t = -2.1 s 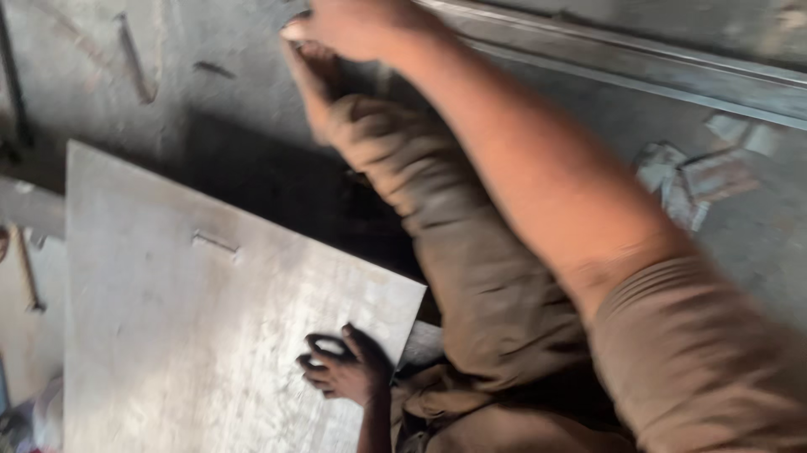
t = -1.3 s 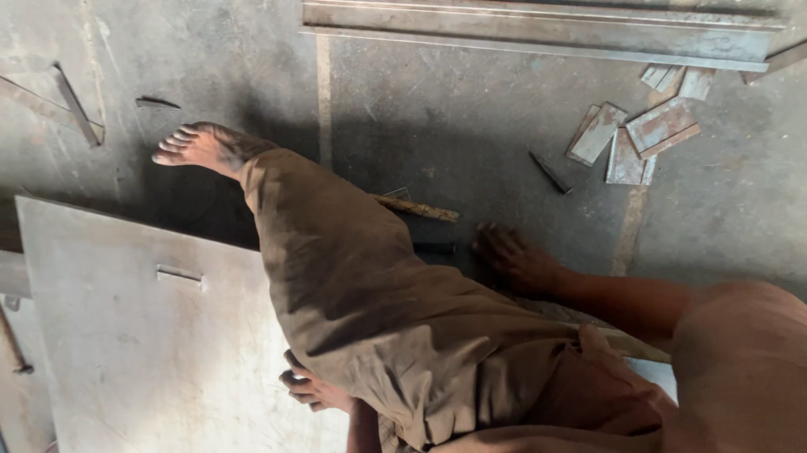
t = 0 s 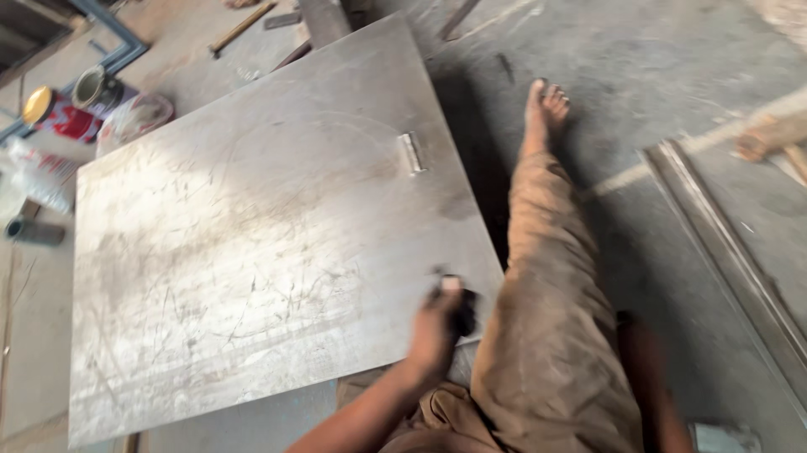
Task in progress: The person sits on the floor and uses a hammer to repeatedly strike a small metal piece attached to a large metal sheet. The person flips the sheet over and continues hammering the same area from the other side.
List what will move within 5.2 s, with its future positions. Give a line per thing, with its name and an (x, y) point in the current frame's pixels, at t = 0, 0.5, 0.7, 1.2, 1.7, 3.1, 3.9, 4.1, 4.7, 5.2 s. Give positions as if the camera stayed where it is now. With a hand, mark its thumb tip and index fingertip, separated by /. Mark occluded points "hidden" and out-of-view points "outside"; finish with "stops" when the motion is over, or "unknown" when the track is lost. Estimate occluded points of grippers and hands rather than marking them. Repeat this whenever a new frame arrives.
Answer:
ball-peen hammer with yellow patterned handle: hidden hidden hidden (543, 121) (417, 122) (531, 162) (551, 201) (445, 137) (550, 197) (491, 154)
black steel chisel: (459, 306) (365, 151) (373, 102) (386, 100) (387, 118) (392, 123) (398, 136) (402, 137) (407, 144) (373, 133)
left hand: (459, 285)/(467, 290) (362, 148)/(368, 144) (380, 101)/(377, 91) (393, 104)/(384, 92) (389, 117)/(383, 107) (398, 125)/(387, 114) (403, 136)/(394, 123) (405, 141)/(396, 124) (412, 148)/(402, 133) (383, 130)/(381, 127)
right hand: (660, 204)/(660, 225) (568, 147)/(562, 89) (596, 77)/(570, 92) (513, 130)/(550, 95) (448, 177)/(451, 134) (464, 169)/(473, 166) (477, 202)/(488, 148) (468, 197)/(467, 151) (483, 190)/(497, 156) (493, 217)/(514, 181)

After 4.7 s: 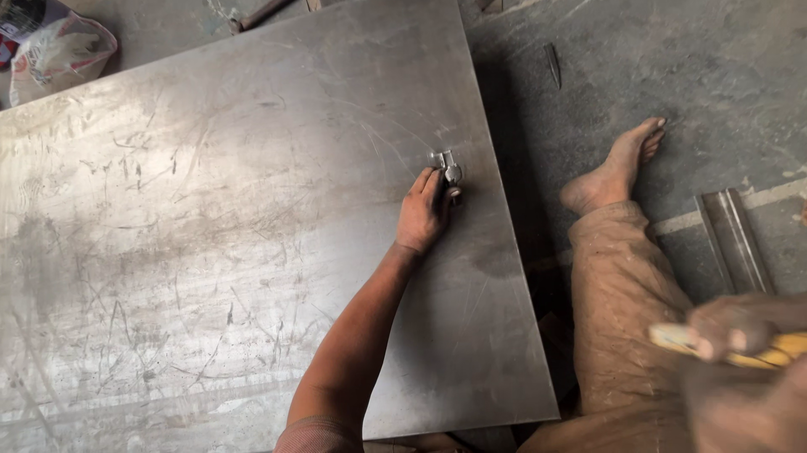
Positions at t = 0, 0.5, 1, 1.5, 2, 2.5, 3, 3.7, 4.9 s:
ball-peen hammer with yellow patterned handle: (782, 350) (590, 229) (608, 222) (527, 191) (728, 187) (565, 198) (796, 246) (554, 260) outside
black steel chisel: (449, 184) (415, 168) (426, 160) (431, 157) (444, 166) (461, 177) (457, 174) (418, 160) (483, 123)
left hand: (457, 190)/(444, 171) (430, 169)/(426, 163) (440, 160)/(429, 143) (442, 167)/(437, 151) (452, 169)/(439, 150) (463, 183)/(452, 161) (464, 177)/(452, 159) (426, 160)/(424, 155) (488, 128)/(476, 115)
right hand: (618, 291)/(642, 253) (586, 304)/(612, 262) (609, 305)/(630, 264) (563, 259)/(573, 215) (670, 317)/(683, 288) (572, 271)/(590, 234) (699, 290)/(704, 270) (527, 312)/(548, 316) (582, 136)/(606, 103)

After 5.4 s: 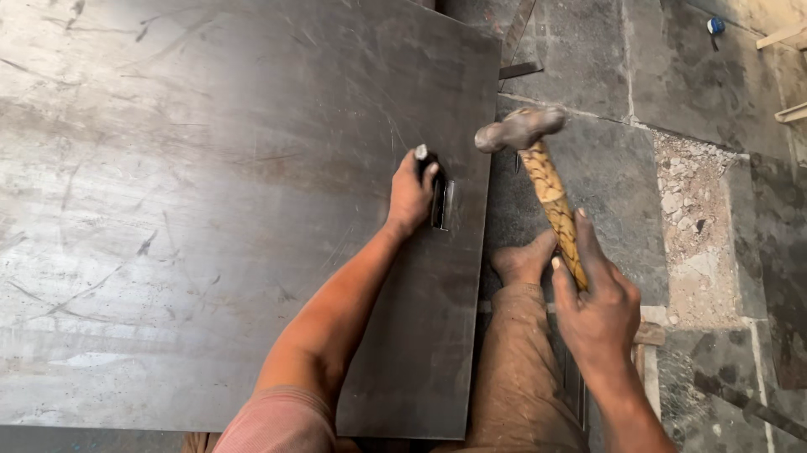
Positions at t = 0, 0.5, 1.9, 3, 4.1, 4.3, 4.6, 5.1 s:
ball-peen hammer with yellow patterned handle: (552, 201) (578, 184) (499, 208) (505, 130) (503, 195) (511, 151) (682, 129) (536, 255)
black steel chisel: (421, 162) (438, 176) (440, 209) (427, 201) (443, 188) (431, 174) (437, 173) (417, 204)
left hand: (436, 167)/(427, 153) (450, 177)/(439, 168) (451, 205)/(444, 193) (442, 201)/(432, 194) (448, 188)/(442, 179) (444, 178)/(436, 172) (448, 175)/(441, 167) (433, 205)/(425, 199)
right hand: (558, 267)/(586, 217) (567, 251)/(620, 199) (535, 239)/(504, 194) (557, 205)/(567, 150) (534, 229)/(509, 184) (553, 214)/(552, 168) (587, 210)/(619, 169) (512, 288)/(536, 263)

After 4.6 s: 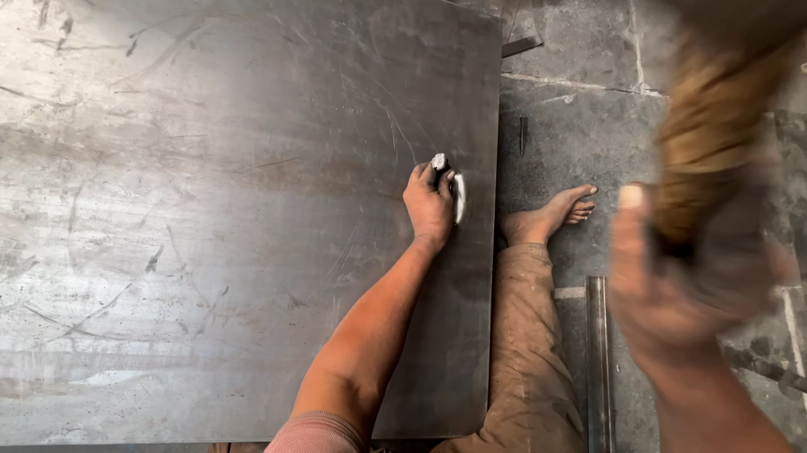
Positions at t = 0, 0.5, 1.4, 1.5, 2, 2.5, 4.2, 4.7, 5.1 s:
large steel sheet panel: (214, 214) (214, 214) (215, 226) (290, 239) (297, 219) outside (305, 172) (276, 243) (268, 227)
ball-peen hammer with yellow patterned handle: (706, 138) (530, 249) hidden hidden hidden (578, 360) stops
black steel chisel: (436, 170) (418, 202) hidden hidden hidden hidden hidden hidden hidden
left hand: (448, 172)/(441, 163) (434, 203)/(426, 196) (99, 379)/(24, 411) (59, 416)/outside (11, 420)/(31, 411) unknown
right hand: (600, 214)/(634, 173) (516, 283)/(539, 257) (430, 323)/(451, 315) (425, 316)/(446, 318) (494, 260)/(509, 256) (646, 225)/(648, 216) unknown

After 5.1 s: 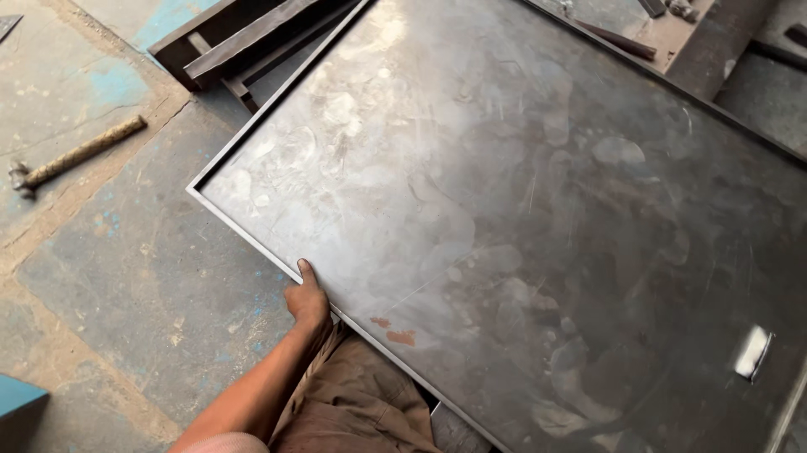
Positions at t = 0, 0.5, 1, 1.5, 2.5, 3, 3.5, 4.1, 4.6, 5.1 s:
large steel sheet panel: (517, 220) (568, 241) (722, 317) (735, 399) outside stops
left hand: (306, 261)/(312, 288) (318, 271)/(321, 299) (434, 352)/(434, 354) (474, 411)/(472, 419) outside/(724, 382) outside/(722, 379) outside/(719, 380) outside/(725, 379) (769, 452)/(726, 375) (771, 447)/(728, 372)

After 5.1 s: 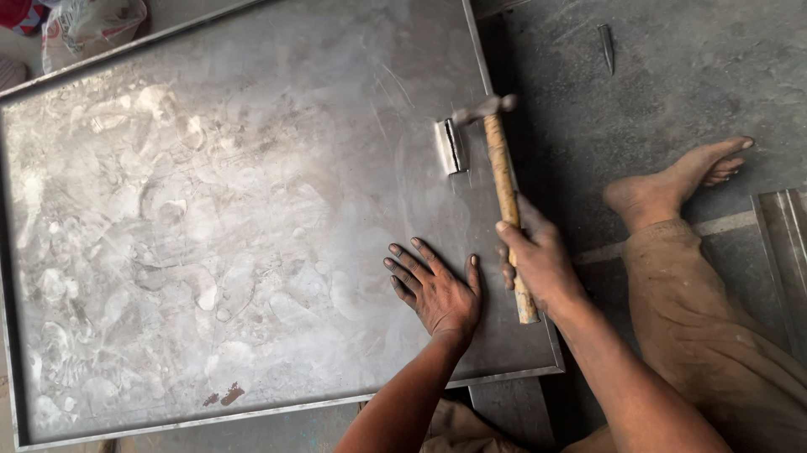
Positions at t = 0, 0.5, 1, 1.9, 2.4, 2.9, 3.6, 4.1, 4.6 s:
ball-peen hammer with yellow patterned handle: (504, 189) (506, 174) (559, 163) (559, 190) (573, 175) (565, 134) (471, 159) (479, 163) (551, 152)
right hand: (500, 224)/(509, 191) (503, 212)/(511, 180) (541, 204)/(543, 193) (528, 247)/(551, 210) (527, 239)/(568, 198) (513, 216)/(554, 173) (469, 209)/(487, 162) (486, 229)/(510, 178) (523, 231)/(555, 185)

